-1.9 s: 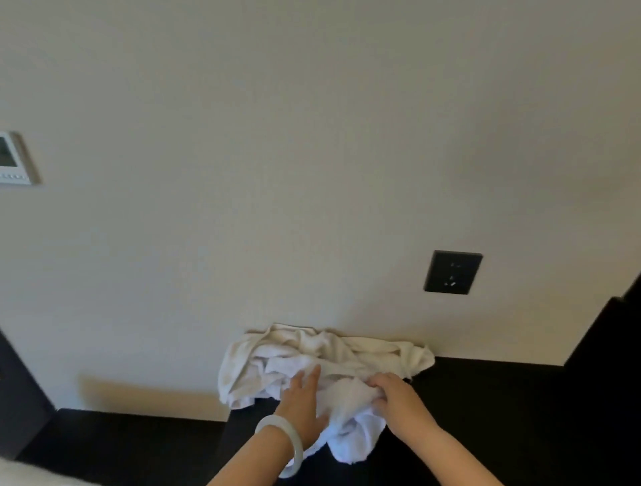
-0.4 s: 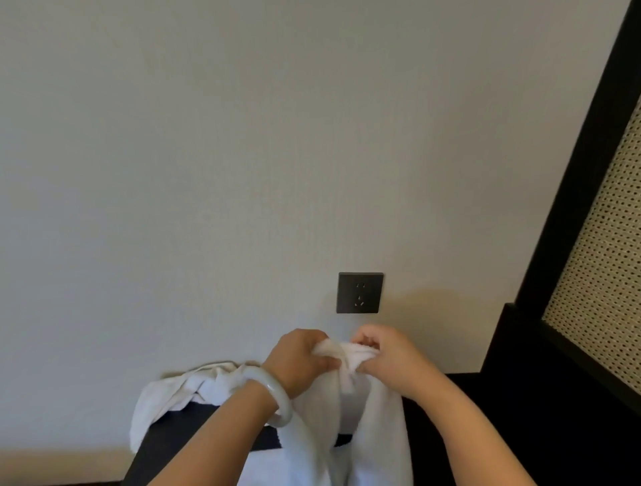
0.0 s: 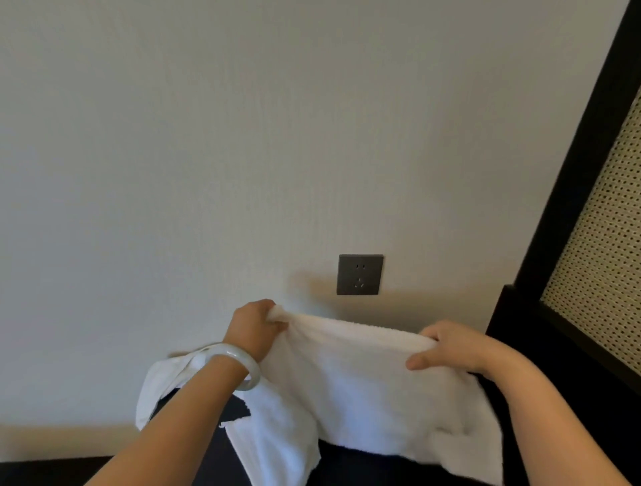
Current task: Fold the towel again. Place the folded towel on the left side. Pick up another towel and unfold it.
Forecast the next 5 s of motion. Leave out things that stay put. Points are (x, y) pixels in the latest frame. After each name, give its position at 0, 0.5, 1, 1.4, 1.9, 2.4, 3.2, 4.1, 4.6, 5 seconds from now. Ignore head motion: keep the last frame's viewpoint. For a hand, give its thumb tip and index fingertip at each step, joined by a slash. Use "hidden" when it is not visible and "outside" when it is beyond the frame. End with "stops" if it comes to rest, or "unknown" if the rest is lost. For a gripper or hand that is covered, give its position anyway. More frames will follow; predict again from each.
white terry towel: (356, 393) (327, 425) (346, 426) (338, 432) (364, 453) (355, 453) (352, 408) (323, 352) (337, 381) (332, 335)
left hand: (280, 318)/(276, 322) (285, 412)/(290, 393) (309, 401)/(307, 392) (355, 424)/(356, 425) (345, 423)/(360, 400) (307, 374)/(302, 371) (243, 292)/(261, 290) (174, 265)/(178, 265) (165, 287)/(164, 283) (192, 250)/(192, 251)
right hand: (405, 370)/(413, 363) (354, 464)/(369, 462) (386, 394)/(392, 401) (356, 411)/(358, 405) (389, 445)/(387, 433) (425, 470)/(422, 465) (443, 417)/(439, 412) (447, 280)/(445, 265) (461, 287)/(465, 283) (465, 274)/(470, 269)

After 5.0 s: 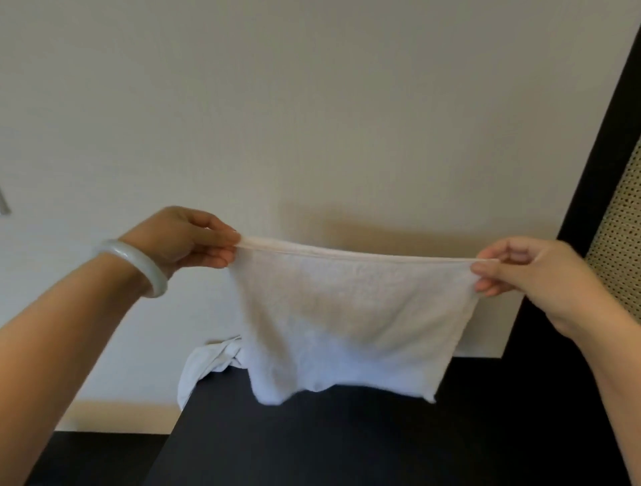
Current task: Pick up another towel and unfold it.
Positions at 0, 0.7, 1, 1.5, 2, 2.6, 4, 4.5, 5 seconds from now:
white terry towel: (351, 321) (346, 454) (349, 464) outside outside stops
left hand: (235, 242)/(235, 243) outside outside/(284, 485) outside/(290, 476) (304, 448)/(293, 439) (310, 416)/(303, 384) (309, 453)/(305, 426) outside/(319, 466) outside
right hand: (474, 269)/(479, 265) outside outside outside/(376, 444) (371, 441)/(394, 413) (405, 398)/(427, 377) (350, 444)/(358, 420) outside/(373, 461) outside

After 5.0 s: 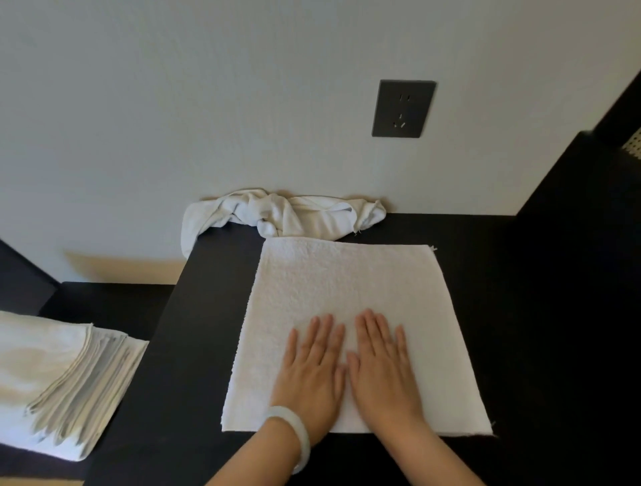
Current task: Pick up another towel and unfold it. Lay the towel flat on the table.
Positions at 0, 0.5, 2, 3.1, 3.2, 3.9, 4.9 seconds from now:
white terry towel: (351, 329) (351, 329) (365, 344) (352, 335) stops
left hand: (339, 359)/(333, 335) (279, 410)/(278, 353) (252, 293)/(251, 309) (257, 284)/(253, 283) (274, 289)/(273, 271) (318, 317)/(312, 300) (445, 354)/(460, 321)
right hand: (352, 359)/(363, 335) (420, 404)/(419, 353) (453, 294)/(449, 297) (436, 285)/(450, 286) (421, 283)/(437, 270) (413, 312)/(425, 281) (463, 361)/(457, 361)

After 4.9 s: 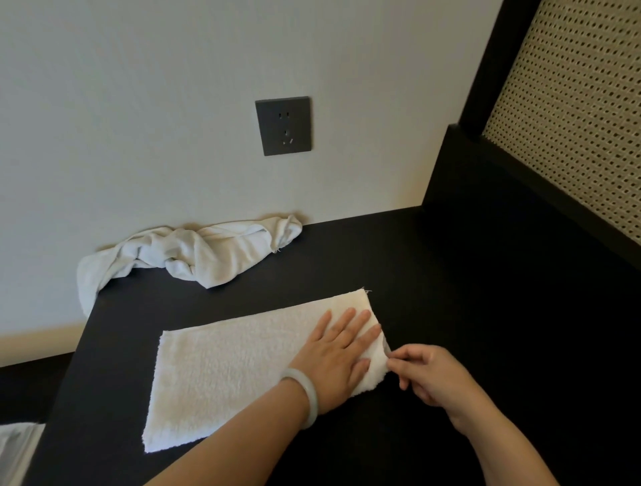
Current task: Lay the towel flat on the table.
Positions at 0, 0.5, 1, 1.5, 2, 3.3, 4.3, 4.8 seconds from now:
white terry towel: (265, 366) (271, 364) (268, 365) (268, 365) (268, 365) (268, 365) (253, 389) outside
left hand: (369, 358)/(379, 321) (369, 358)/(380, 321) (335, 339)/(338, 310) (276, 344)/(267, 328) (199, 367)/(181, 327) (228, 361)/(220, 323) (135, 415)/(140, 411) outside
right hand: (385, 361)/(381, 362) (390, 366)/(398, 379) (355, 333)/(348, 310) (325, 331)/(330, 308) (234, 367)/(238, 340) (270, 349)/(274, 312) (328, 332)/(336, 319) (23, 441)/(56, 404)

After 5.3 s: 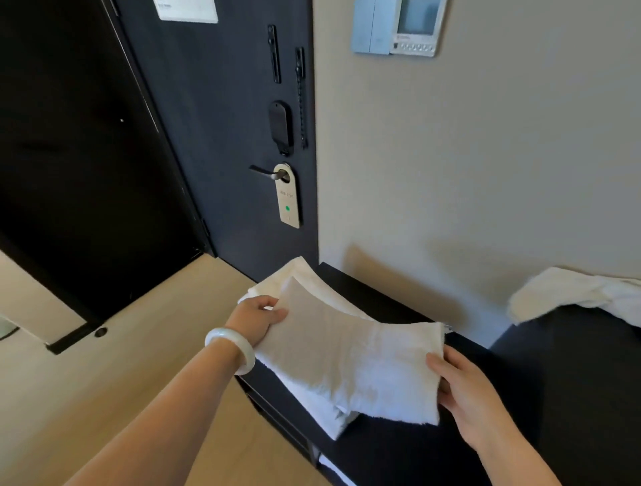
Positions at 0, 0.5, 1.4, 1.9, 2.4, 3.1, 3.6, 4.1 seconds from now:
white terry towel: (351, 359) (320, 308) (331, 318) stops
off-white frayed towel: (586, 293) (586, 293) (586, 293) (586, 293) (586, 293) outside outside outside
left hand: (286, 310)/(287, 309) (278, 253)/(281, 255) (309, 315)/(320, 294) (604, 477)/(613, 460) outside outside outside outside
right hand: (427, 359)/(423, 345) (372, 331)/(379, 321) (351, 348)/(372, 331) outside outside outside outside outside

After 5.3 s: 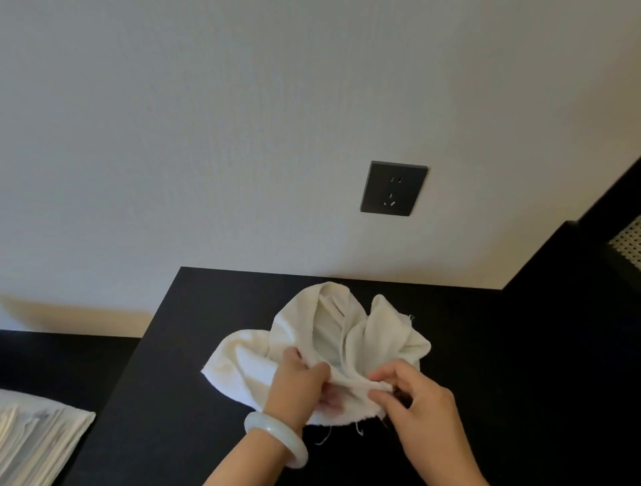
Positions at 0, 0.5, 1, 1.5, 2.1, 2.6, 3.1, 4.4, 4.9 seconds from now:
off-white frayed towel: (325, 351) (360, 396) (366, 372) (336, 289) (313, 295) (330, 295) (338, 283) (319, 377) (316, 397)
left hand: (323, 372)/(312, 364) (275, 358)/(298, 329) (236, 294)/(242, 292) (169, 194)/(182, 202) (142, 185)/(125, 199) (126, 180)/(118, 189) (184, 151)/(182, 149) outside/(247, 481) outside
right hand: (369, 395)/(367, 388) (449, 361)/(441, 354) (494, 316)/(492, 309) (550, 263)/(551, 252) (515, 264)/(529, 255) (532, 248)/(535, 220) (512, 233)/(517, 215) outside/(417, 478) outside

